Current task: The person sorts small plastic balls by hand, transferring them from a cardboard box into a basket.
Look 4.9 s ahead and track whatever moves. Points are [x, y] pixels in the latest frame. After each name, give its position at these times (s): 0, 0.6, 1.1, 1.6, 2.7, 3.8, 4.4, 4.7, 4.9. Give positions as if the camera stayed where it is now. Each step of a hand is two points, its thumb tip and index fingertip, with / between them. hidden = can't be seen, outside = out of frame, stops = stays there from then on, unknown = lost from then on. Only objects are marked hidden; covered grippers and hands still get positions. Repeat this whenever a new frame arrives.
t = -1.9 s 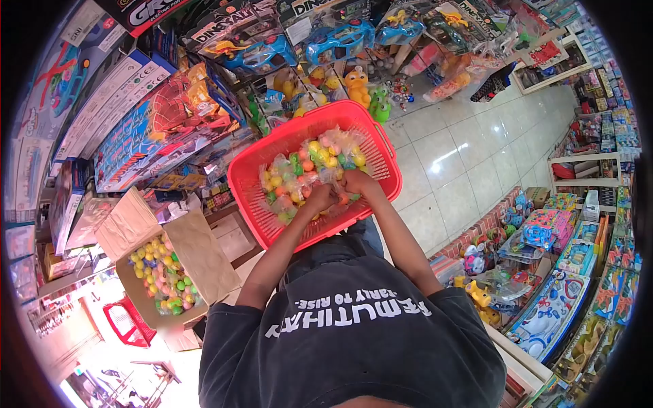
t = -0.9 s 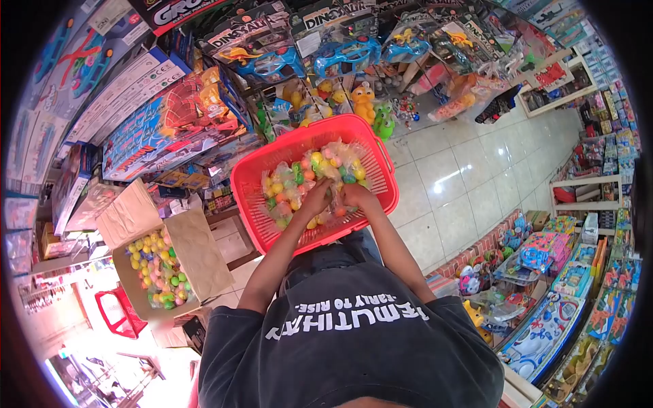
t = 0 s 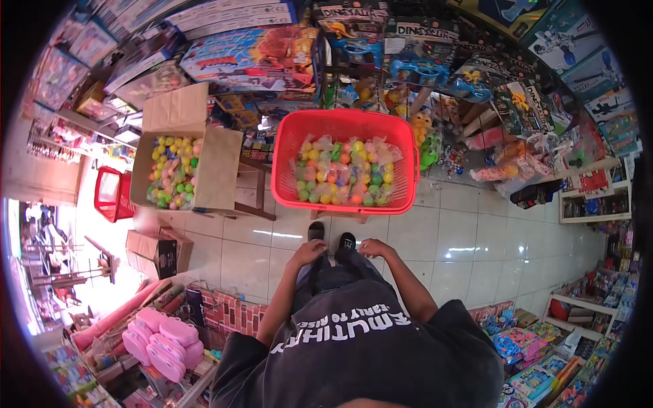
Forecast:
clear packet of green balls: hidden hidden hidden hidden [162, 197] [191, 203] [185, 200] [157, 194] [141, 195]
left hand: [325, 247]/[327, 244] [260, 269]/[263, 268] [212, 263]/[216, 259] [133, 208]/[133, 202] [142, 184]/[145, 190] [147, 183]/[145, 182] [147, 186]/[145, 184] stops
right hand: [357, 251]/[360, 252] [316, 251]/[317, 250] [219, 247]/[220, 244] [155, 200]/[157, 197] [158, 184]/[155, 174] [188, 206]/[190, 194] [184, 208]/[183, 197] [155, 197]/[159, 183] [138, 199]/[144, 184]

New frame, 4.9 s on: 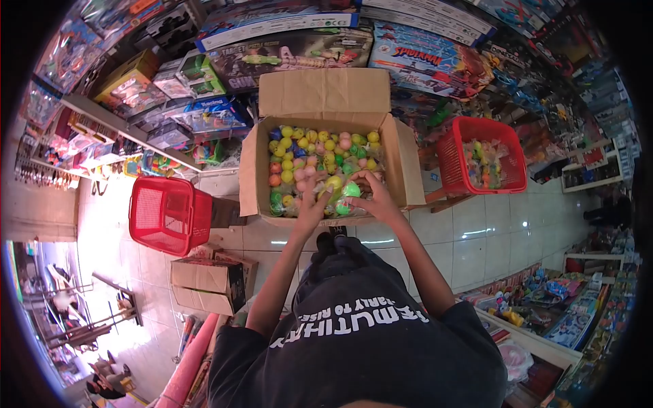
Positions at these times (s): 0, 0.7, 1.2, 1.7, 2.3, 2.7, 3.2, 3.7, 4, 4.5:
clear packet of green balls: [347, 198] [425, 200] [490, 221] [509, 208] [508, 161] [481, 181] stops
clear packet of yellow balls: [330, 186] [407, 190] [481, 211] [500, 197] [487, 150] [483, 154] [477, 164] [478, 163] [482, 165] [483, 167]
left hand: [330, 188]/[326, 177] [417, 192]/[419, 184] [491, 213]/[490, 208] [508, 198]/[506, 196] [490, 147]/[488, 144] [485, 151]/[481, 147] [479, 164]/[472, 160] [482, 170]/[477, 155] stops
right hand: [349, 203]/[352, 182] [429, 208]/[438, 191] [495, 227]/[496, 214] [512, 214]/[511, 203] [511, 162]/[512, 162] [481, 182]/[483, 178] [480, 183]/[482, 180] [483, 190]/[484, 192] [484, 184]/[485, 189] [491, 174]/[490, 168]

